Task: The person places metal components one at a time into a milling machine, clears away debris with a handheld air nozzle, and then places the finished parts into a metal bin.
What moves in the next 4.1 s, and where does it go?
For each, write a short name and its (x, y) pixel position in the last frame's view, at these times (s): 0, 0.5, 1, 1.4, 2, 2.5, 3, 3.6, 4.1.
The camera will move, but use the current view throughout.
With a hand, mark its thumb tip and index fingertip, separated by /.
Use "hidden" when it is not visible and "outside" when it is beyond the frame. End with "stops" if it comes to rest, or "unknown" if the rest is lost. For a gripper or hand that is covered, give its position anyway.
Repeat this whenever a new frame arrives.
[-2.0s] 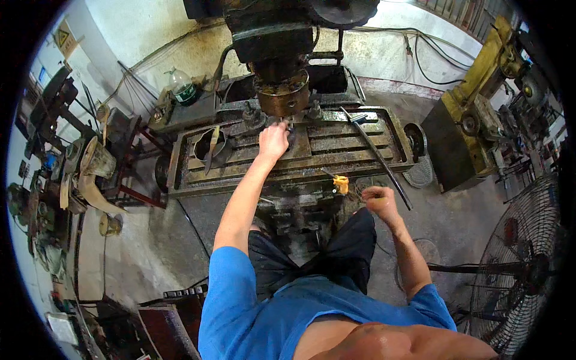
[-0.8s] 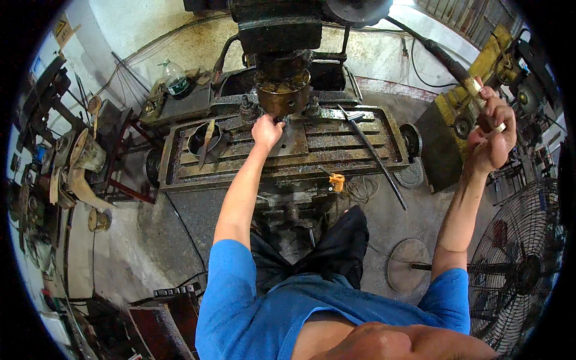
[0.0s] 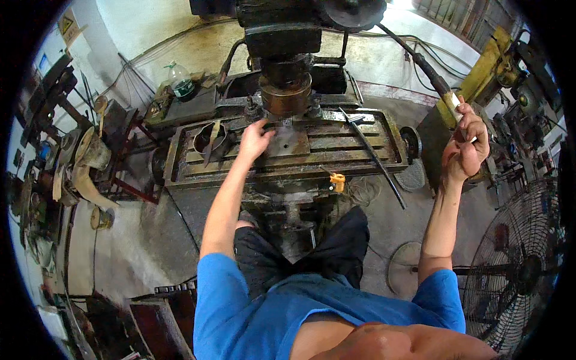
orange air blow gun: (337, 182) (337, 182) (337, 182) (337, 182) (337, 182) (337, 182) (337, 182) (339, 180) (314, 149)
black feed lever with pale grip: (434, 77) (430, 86) (425, 90) (430, 86) (435, 74) (452, 52) (466, 6) stops
small metal block: hidden hidden hidden hidden (191, 359) (120, 255) (227, 187) (228, 179) (250, 187)
left hand: (270, 132)/(265, 120) (137, 286)/(135, 282) (184, 342)/(187, 341) (184, 343)/(185, 344) (179, 344)/(181, 347) (113, 257)/(117, 253) (212, 176)/(226, 180) (236, 181)/(233, 174) (256, 191)/(253, 179)
right hand: (463, 145)/(467, 137) (456, 151)/(456, 147) (444, 153)/(446, 152) (456, 149)/(455, 145) (471, 136)/(472, 134) (505, 86)/(494, 86) (473, 145)/(477, 125) (335, 197)/(335, 189) (320, 167)/(324, 165)

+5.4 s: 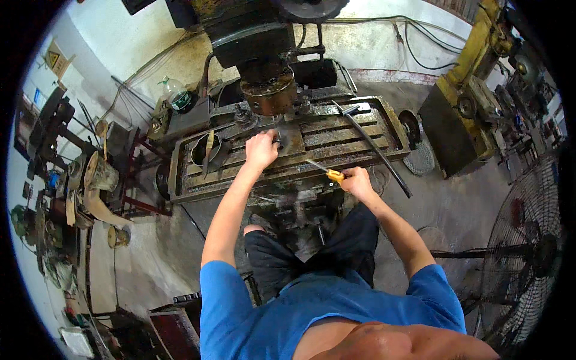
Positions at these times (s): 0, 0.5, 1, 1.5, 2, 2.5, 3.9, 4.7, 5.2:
black feed lever with pale grip: outside outside (403, 10) (397, 39) (403, 35) (402, 44) (408, 45) (406, 59) (405, 67)
small oil brush: (208, 150) (208, 150) (208, 150) (208, 150) (208, 150) (208, 150) (261, 125) (217, 145) (207, 151)
small metal block: (276, 139) (282, 123) (281, 121) (278, 123) (277, 122) (279, 123) hidden hidden hidden
left hand: (276, 145)/(274, 136) (283, 129)/(276, 123) (284, 126)/(275, 126) (282, 126)/(271, 129) (281, 127)/(271, 130) (282, 127)/(273, 128) (259, 128)/(259, 124) (214, 155)/(213, 149) (210, 170)/(199, 158)
right hand: (342, 181)/(343, 175) (391, 166)/(384, 152) (508, 74)/(497, 43) (475, 96)/(475, 88) (475, 90)/(475, 84) (465, 105)/(469, 103) (464, 109)/(465, 103) (449, 123)/(450, 121) (440, 128)/(439, 127)

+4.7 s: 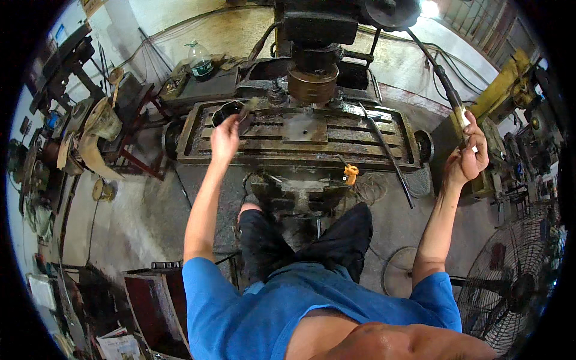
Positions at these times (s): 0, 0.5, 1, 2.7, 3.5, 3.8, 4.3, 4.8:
orange air blow gun: (350, 173) (350, 173) (350, 173) (350, 173) (365, 172) (346, 153) (336, 181) (395, 150)
black feed lever with pale grip: (446, 85) (442, 90) (448, 82) (488, 31) (484, 20) stops
small metal block: hidden hidden hidden hidden (147, 208) (244, 170) (271, 159) (308, 121)
left hand: (237, 122)/(237, 116) (228, 136)/(219, 122) (142, 280)/(135, 272) (184, 331)/(182, 332) (149, 216)/(144, 206) (233, 168)/(237, 166) (268, 157)/(273, 154) (307, 128)/(302, 117)
right hand: (466, 146)/(467, 145) (457, 149)/(456, 148) (471, 143)/(471, 143) (526, 106)/(528, 88) (356, 185)/(355, 174) (355, 170)/(362, 164) (354, 197)/(358, 191) (384, 165)/(374, 147)

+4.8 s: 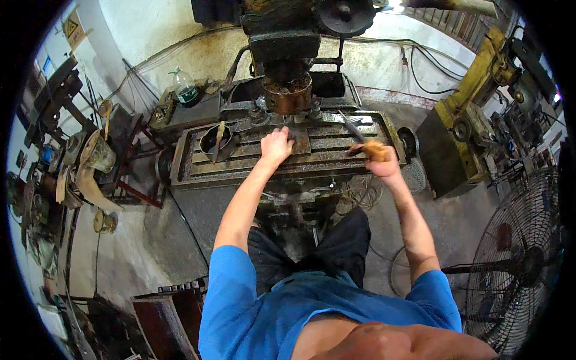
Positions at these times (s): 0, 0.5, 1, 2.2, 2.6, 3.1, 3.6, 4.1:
orange air blow gun: (373, 151) (336, 181) stops
black feed lever with pale grip: (445, 4) (445, 4) (445, 4) (423, 67) (422, 68) (421, 72) (416, 79) (410, 83)
small oil brush: (219, 139) (219, 139) (219, 139) (223, 132) (234, 134) (275, 127) (277, 132) (239, 138)
small metal block: (291, 135) (288, 129) (288, 123) hidden hidden hidden hidden hidden
left hand: (291, 142)/(284, 133) (287, 136)/(287, 129) (289, 128)/(282, 124) (235, 139)/(225, 126) (228, 144)/(228, 141) (269, 129)/(268, 126) (269, 136)/(269, 133) (229, 147)/(229, 143)
right hand: (367, 167)/(354, 151) (350, 193)/(350, 183) (483, 53)/(478, 26) (461, 127)/(465, 123) (458, 124)/(461, 119) (458, 127)/(459, 125) (447, 134)/(448, 133) (437, 138)/(439, 141)

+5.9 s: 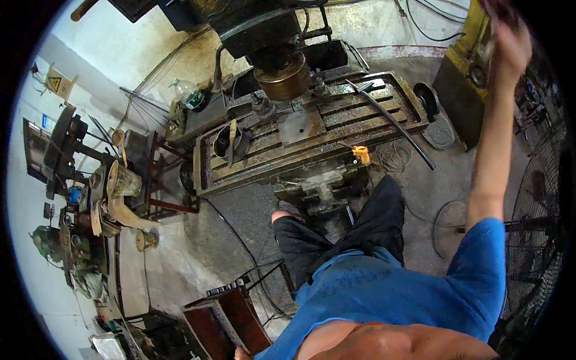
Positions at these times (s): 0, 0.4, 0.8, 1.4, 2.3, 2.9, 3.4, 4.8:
orange air blow gun: (361, 154) (361, 154) (374, 149) (318, 125) (375, 135) (360, 147) (358, 154) (358, 154)
small metal block: hidden hidden (215, 331) (207, 218) (286, 110) (292, 128) (298, 110) hidden
left hand: (250, 341)/(249, 343) (248, 340)/(246, 341) (213, 333)/(211, 333) (214, 221)/(203, 212) (293, 129)/(296, 120) (291, 133)/(289, 123) (300, 116)/(296, 109) (278, 127)/(272, 118)
right hand: (494, 35)/(495, 15) (373, 168)/(371, 160) (369, 165)/(364, 151) (336, 133)/(341, 129) (388, 157)/(384, 144) (366, 157)/(362, 150) (386, 170)/(384, 148) (468, 84)/(463, 72)

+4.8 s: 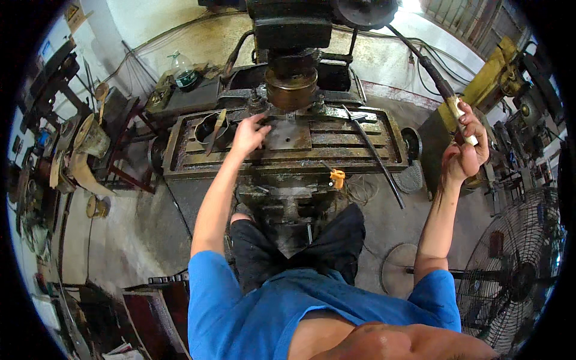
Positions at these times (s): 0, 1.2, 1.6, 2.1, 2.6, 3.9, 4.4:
orange air blow gun: (337, 177) (337, 177) (337, 177) (337, 177) (337, 177) (314, 143) (345, 200)
black feed lever with pale grip: (437, 78) (432, 85) (435, 75) (448, 66) (472, 28) (465, 16) (465, 16)
small metal block: hidden hidden hidden hidden hidden (188, 207) (278, 148)
left hand: (267, 129)/(263, 118) (178, 341)/(180, 336) (180, 337)/(181, 338) (179, 337)/(180, 338) (180, 337)/(181, 337) (180, 196)/(185, 201) (277, 145)/(274, 148)
right hand: (466, 144)/(464, 132) (454, 150)/(452, 144) (464, 143)/(463, 135) (489, 121)/(485, 112) (525, 80)/(522, 62) (326, 161)/(333, 156) (362, 216)/(363, 209)

